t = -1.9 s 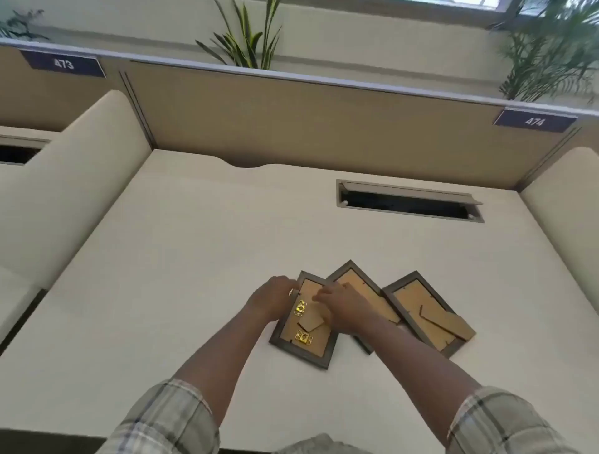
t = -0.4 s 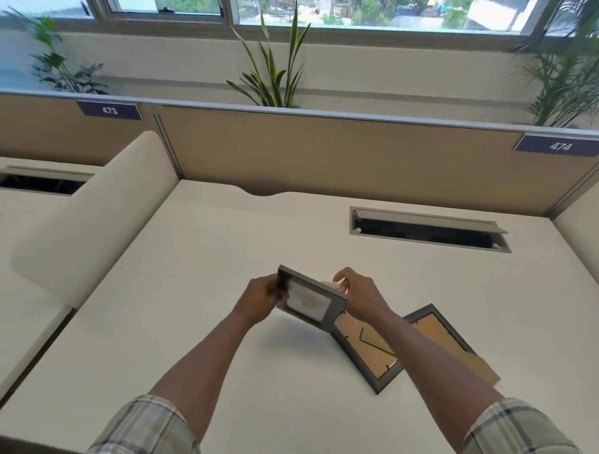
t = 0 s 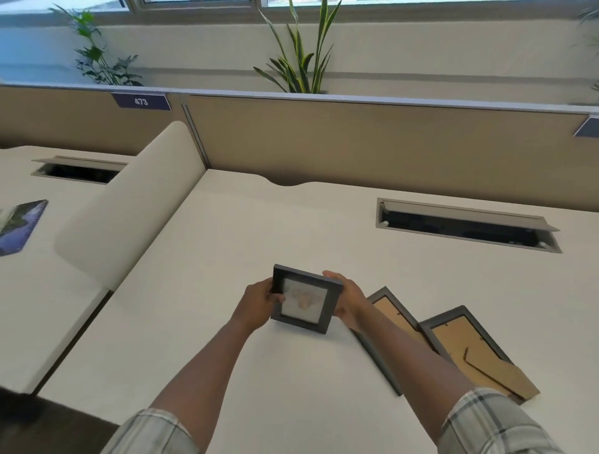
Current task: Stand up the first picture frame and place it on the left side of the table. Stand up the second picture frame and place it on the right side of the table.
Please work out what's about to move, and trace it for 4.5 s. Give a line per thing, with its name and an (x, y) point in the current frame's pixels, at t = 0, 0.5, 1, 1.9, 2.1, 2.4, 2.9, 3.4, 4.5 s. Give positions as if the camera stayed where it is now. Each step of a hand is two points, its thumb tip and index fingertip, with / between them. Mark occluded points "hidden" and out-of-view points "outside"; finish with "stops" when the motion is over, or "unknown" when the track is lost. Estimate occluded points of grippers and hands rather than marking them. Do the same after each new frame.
brown frame with colorful picture: (475, 356) (475, 356) (475, 356) (475, 356) (478, 348) (482, 332) (473, 311) (495, 324) (525, 337)
left hand: (277, 297)/(286, 291) (280, 324)/(264, 318) (377, 342)/(378, 346) (445, 319)/(436, 324) (448, 311)/(443, 319) (449, 304)/(440, 304) (469, 285)/(459, 295) (463, 316)/(457, 299) (378, 337)/(383, 329)
right hand: (326, 279)/(320, 279) (339, 280)/(334, 287) (419, 339)/(419, 317) (487, 367)/(493, 353) (498, 360)/(507, 355) (500, 347)/(514, 340) (498, 348)/(490, 322) (526, 352)/(526, 333) (421, 354)/(415, 338)

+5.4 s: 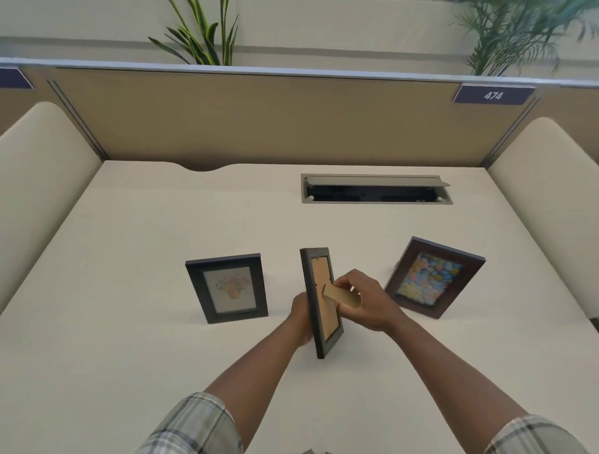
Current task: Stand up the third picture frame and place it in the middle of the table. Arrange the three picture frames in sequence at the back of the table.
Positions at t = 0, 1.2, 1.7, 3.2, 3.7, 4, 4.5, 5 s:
black frame with flower picture: (229, 289) (229, 289) (229, 289) (229, 277) (188, 211) (178, 191) (166, 189) (165, 190)
black frame with birthday picture: (323, 301) (338, 284) (337, 287) (341, 282) stops
left hand: (318, 292)/(332, 298) (307, 276)/(314, 269) (308, 279)/(313, 273) (204, 305)/(201, 282) (175, 233)/(165, 215) (166, 211)/(154, 196) (152, 207)/(143, 194) (178, 250)/(190, 238)
right hand: (335, 304)/(334, 287) (377, 252)/(343, 268) (370, 255)/(343, 266) (244, 295)/(246, 268) (195, 232)/(205, 209) (191, 209)/(195, 185) (183, 203)/(184, 183) (218, 243)/(213, 231)

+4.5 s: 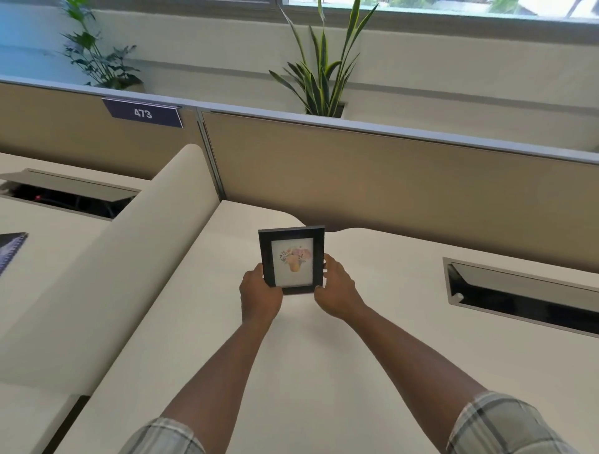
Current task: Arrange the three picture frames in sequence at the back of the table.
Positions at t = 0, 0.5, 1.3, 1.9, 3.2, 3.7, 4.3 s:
black frame with birthday picture: outside outside outside (493, 419) (364, 262) stops
left hand: (278, 287)/(269, 266) (312, 368)/(327, 352) outside (455, 415)/(441, 394) (354, 311)/(328, 275) (354, 314)/(328, 278) (475, 442)/(492, 424)
right hand: (315, 289)/(317, 260) (366, 374)/(358, 350) outside (515, 430)/(522, 419) (375, 299)/(389, 270) (371, 306)/(387, 275) outside/(501, 430)

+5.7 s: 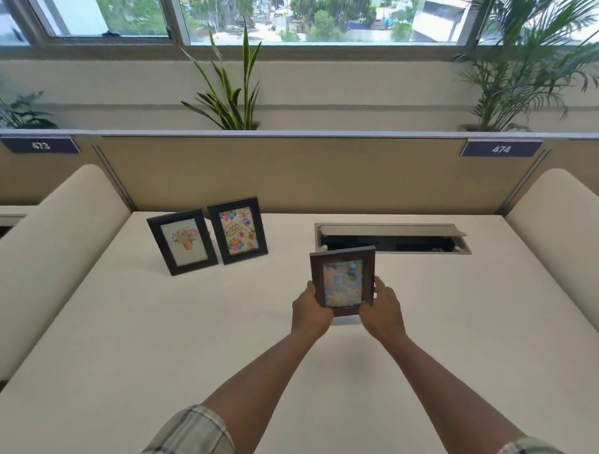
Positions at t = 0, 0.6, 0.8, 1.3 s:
brown frame with colorful picture: (343, 282) (292, 226) (291, 216) (289, 216)
left hand: (332, 309)/(326, 288) (282, 244)/(272, 225) (281, 236)/(273, 217) (284, 242)/(274, 228)
right hand: (355, 302)/(363, 281) (301, 236)/(311, 223) (306, 231)/(308, 212) (302, 232)/(304, 219)

